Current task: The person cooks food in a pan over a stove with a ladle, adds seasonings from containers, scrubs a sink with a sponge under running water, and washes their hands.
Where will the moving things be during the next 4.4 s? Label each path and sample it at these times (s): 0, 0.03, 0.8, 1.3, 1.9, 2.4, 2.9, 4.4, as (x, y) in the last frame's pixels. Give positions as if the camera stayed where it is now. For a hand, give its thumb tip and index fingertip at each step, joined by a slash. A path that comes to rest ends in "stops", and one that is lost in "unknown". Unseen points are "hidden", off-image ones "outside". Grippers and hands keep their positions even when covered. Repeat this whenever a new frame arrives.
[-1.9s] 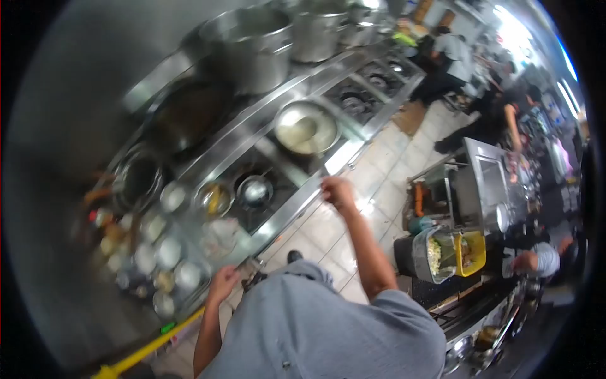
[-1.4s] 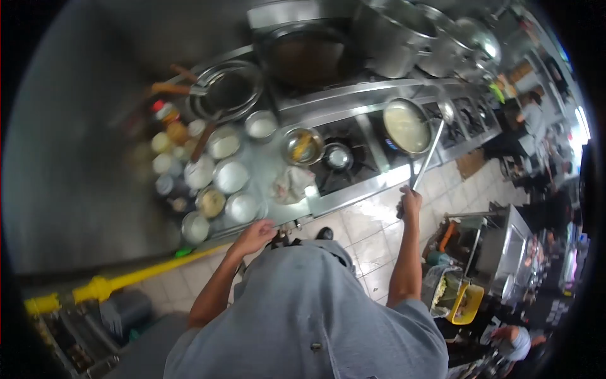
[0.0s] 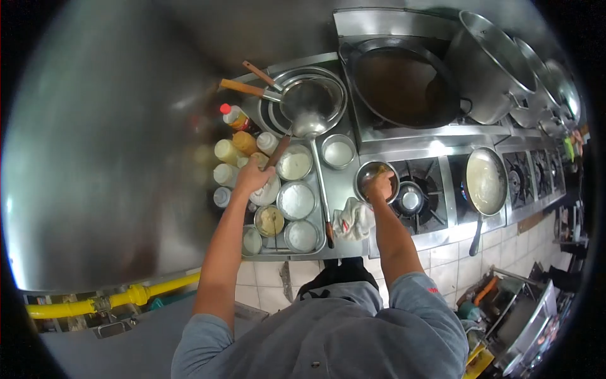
yellow food roll: (377, 174) (377, 174) (342, 71) (360, 76) (413, 90) stops
skimmer with dark wooden handle: (294, 123) (296, 122) (259, 103) (318, 105) (395, 113) (387, 121) stops
mesh strainer with light wooden handle: (279, 87) (279, 87) (279, 87) (279, 87) (279, 87) (279, 87) (283, 92) (323, 42)
left hand: (268, 166)/(258, 162) (269, 164)/(260, 161) (258, 166)/(247, 163) (279, 181)/(275, 182) (397, 156)/(393, 166) (278, 130)/(272, 129) (266, 83)/(268, 70) (283, 69)/(279, 64)
right hand: (368, 177)/(385, 177) (368, 178)/(386, 177) (331, 74)/(353, 64) (388, 259)/(387, 259) (394, 256)/(395, 252) (398, 260)/(402, 258) (376, 323)/(374, 326) (398, 280)/(399, 278)

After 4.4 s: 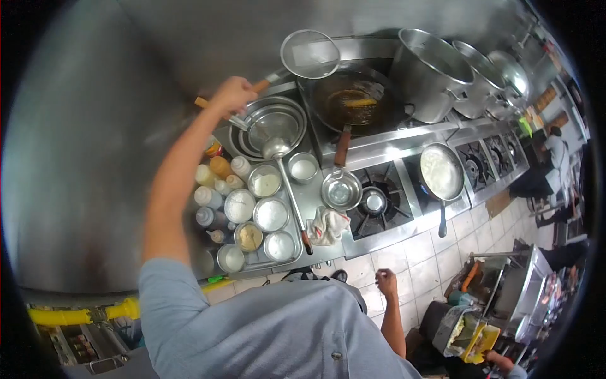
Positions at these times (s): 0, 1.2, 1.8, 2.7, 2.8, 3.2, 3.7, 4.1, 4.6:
mesh strainer with light wooden handle: (284, 73) (345, 120) (338, 117) stops
left hand: (255, 96)/(251, 93) (320, 146)/(314, 146) (281, 286)/(274, 281) (292, 307)/(291, 305) (290, 302)/(289, 300) (295, 304)/(292, 301) (293, 312)/(290, 311) (290, 318)/(288, 316) (295, 299)/(291, 295)
right hand: (377, 273)/(378, 271) (391, 257)/(389, 256) (396, 238)/(397, 237) (413, 239)/(412, 239) (416, 236)/(415, 237) (421, 226)/(421, 224) (424, 225)/(421, 224) (419, 230)/(418, 226) (379, 274)/(377, 275)

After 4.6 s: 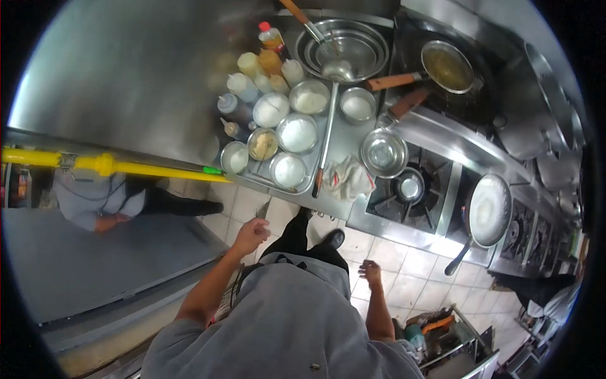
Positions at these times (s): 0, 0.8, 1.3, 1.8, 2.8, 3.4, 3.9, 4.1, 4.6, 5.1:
left hand: (269, 232)/(268, 226) (335, 43)/(336, 44) (333, 35)/(335, 34) (316, 47)/(313, 42) (266, 195)/(270, 185) (329, 286)/(351, 274) (344, 325)/(367, 321) (369, 332)/(384, 326) (406, 304)/(414, 293) (452, 311)/(456, 302)
right hand: (365, 261)/(364, 260) (302, 307)/(302, 309) (303, 299)/(301, 300) (332, 299)/(333, 299) (334, 317)/(334, 314) (304, 320)/(301, 318) (288, 313)/(291, 312) (308, 319)/(310, 317) (378, 351)/(377, 349) (384, 365)/(382, 363)

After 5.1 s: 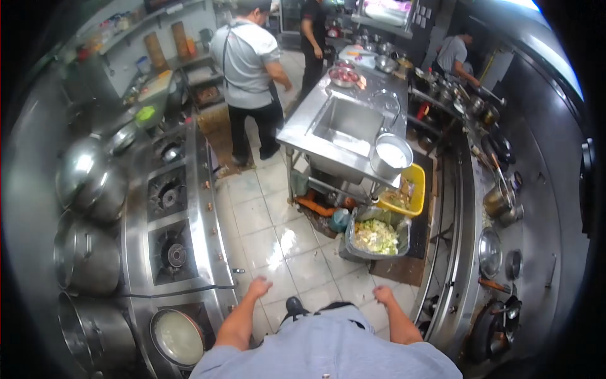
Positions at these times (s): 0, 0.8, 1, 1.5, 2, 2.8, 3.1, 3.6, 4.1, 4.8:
left hand: (273, 283)/(265, 279) (296, 154)/(293, 149) (297, 129)/(296, 124) (312, 111)/(313, 109) (315, 114)/(315, 113) (307, 120)/(309, 114) stops
right hand: (372, 291)/(373, 291) (369, 126)/(372, 123) (372, 131)/(374, 130) (361, 109)/(359, 112) (364, 114)/(365, 117) (355, 108)/(359, 113) (358, 104)/(357, 107) (349, 113)/(347, 118) (356, 120)/(357, 124) (350, 133)/(352, 136)

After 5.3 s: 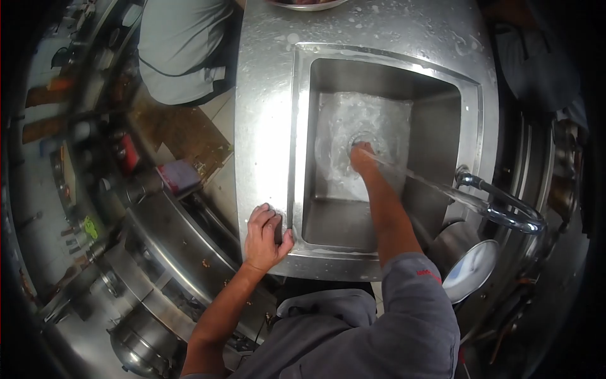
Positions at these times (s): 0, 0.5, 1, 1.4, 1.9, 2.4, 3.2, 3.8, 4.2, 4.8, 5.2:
blue sponge: hidden hidden hidden (457, 266) (457, 266) (457, 266) (457, 266) (459, 260) (468, 284) (357, 199) (364, 174)
right hand: (355, 155)/(357, 151) (359, 144)/(359, 145) (356, 149)/(359, 152) (412, 219)/(409, 214) (472, 311)/(474, 307) (388, 183)/(391, 177) (337, 156)/(338, 154) (453, 260)/(468, 252) (457, 289)/(470, 270) (360, 210)/(363, 200) (393, 205)/(396, 204)

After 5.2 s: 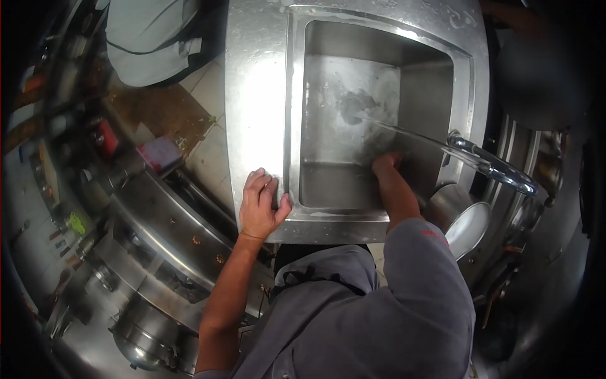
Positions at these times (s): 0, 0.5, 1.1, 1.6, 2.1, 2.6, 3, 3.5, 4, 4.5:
blue sponge: (353, 138) (361, 107) (371, 69) (424, 63) (310, 71) (355, 97) (390, 121) (369, 147) (333, 192) (467, 260)
left hand: (284, 196)/(276, 182) (283, 196)/(275, 183) (287, 194)/(279, 180) (287, 196)/(279, 182) (288, 196)/(279, 181) (287, 195)/(279, 181) (287, 194)/(279, 180) (285, 198)/(277, 184) (286, 200)/(278, 185) (410, 136)/(405, 129)
right hand: (382, 169)/(385, 168) (380, 143)/(384, 134) (371, 73)/(377, 66) (428, 64)/(425, 59) (310, 72)/(316, 68) (371, 123)/(371, 119) (384, 122)/(394, 117) (387, 171)/(388, 168) (337, 200)/(334, 189) (464, 263)/(472, 248)

